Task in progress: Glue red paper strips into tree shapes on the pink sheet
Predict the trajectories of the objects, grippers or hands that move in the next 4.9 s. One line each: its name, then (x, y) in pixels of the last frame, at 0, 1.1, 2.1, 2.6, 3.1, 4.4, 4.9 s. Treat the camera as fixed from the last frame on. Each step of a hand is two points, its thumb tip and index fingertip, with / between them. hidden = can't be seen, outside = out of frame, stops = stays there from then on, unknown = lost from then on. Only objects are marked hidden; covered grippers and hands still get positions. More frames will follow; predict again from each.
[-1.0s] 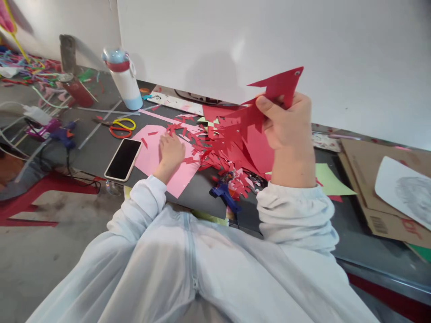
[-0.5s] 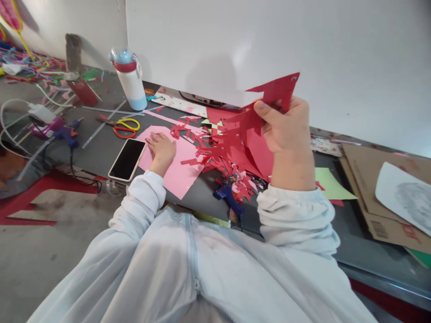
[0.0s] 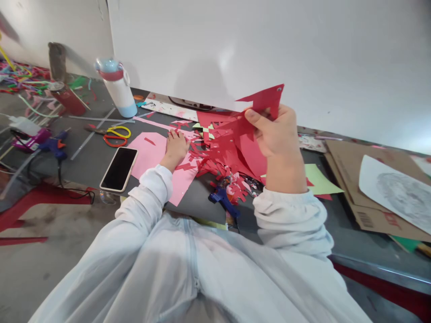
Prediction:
red paper tree with tassel: (241, 126) (236, 132) (278, 141) (268, 142) (257, 143) (254, 148) (253, 152)
left hand: (189, 141)/(178, 131) (195, 151)/(195, 143) (189, 164)/(192, 163) (183, 164)/(185, 165) (184, 161)/(193, 161) (199, 148)/(197, 147) (169, 158)/(170, 159)
right hand: (242, 113)/(250, 108) (238, 119)/(245, 113) (283, 117)/(298, 112) (267, 123)/(279, 122) (257, 130)/(264, 125) (261, 135)/(263, 132) (242, 137)/(245, 136)

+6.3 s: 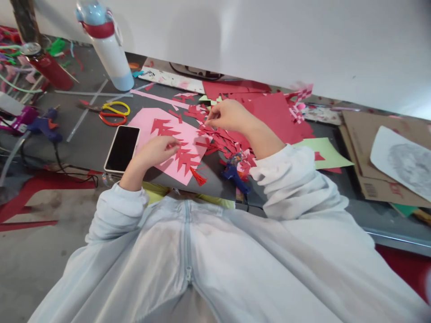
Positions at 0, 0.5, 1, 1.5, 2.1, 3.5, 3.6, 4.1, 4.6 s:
left hand: (177, 150)/(180, 148) (192, 170)/(195, 168) (192, 174)/(195, 171) (187, 188)/(193, 185) (186, 184)/(191, 184) (171, 182)/(179, 182) (172, 182)/(180, 182) (179, 170)/(180, 169) (174, 166)/(178, 166)
right hand: (204, 126)/(208, 126) (217, 138)/(218, 139) (214, 166)/(209, 169) (204, 180)/(199, 181) (211, 192)/(207, 193) (208, 182)/(198, 176) (204, 180)/(191, 170) (196, 174)/(190, 172) (199, 171)/(194, 168)

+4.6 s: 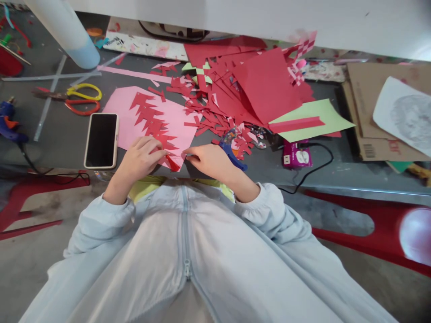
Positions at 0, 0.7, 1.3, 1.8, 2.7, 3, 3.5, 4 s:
left hand: (161, 155)/(166, 154) (156, 151)/(161, 152) (154, 150)/(160, 150) (155, 153)/(159, 152) (148, 141)/(152, 139) (155, 142)/(157, 140) (172, 153)/(171, 154) (171, 149)/(172, 151)
right hand: (188, 156)/(183, 153) (163, 151)/(169, 160) (181, 155)/(182, 161) (207, 169)/(207, 172) (196, 163)/(196, 168) (227, 176)/(224, 182) (215, 173)/(210, 176) (207, 127)/(209, 132)

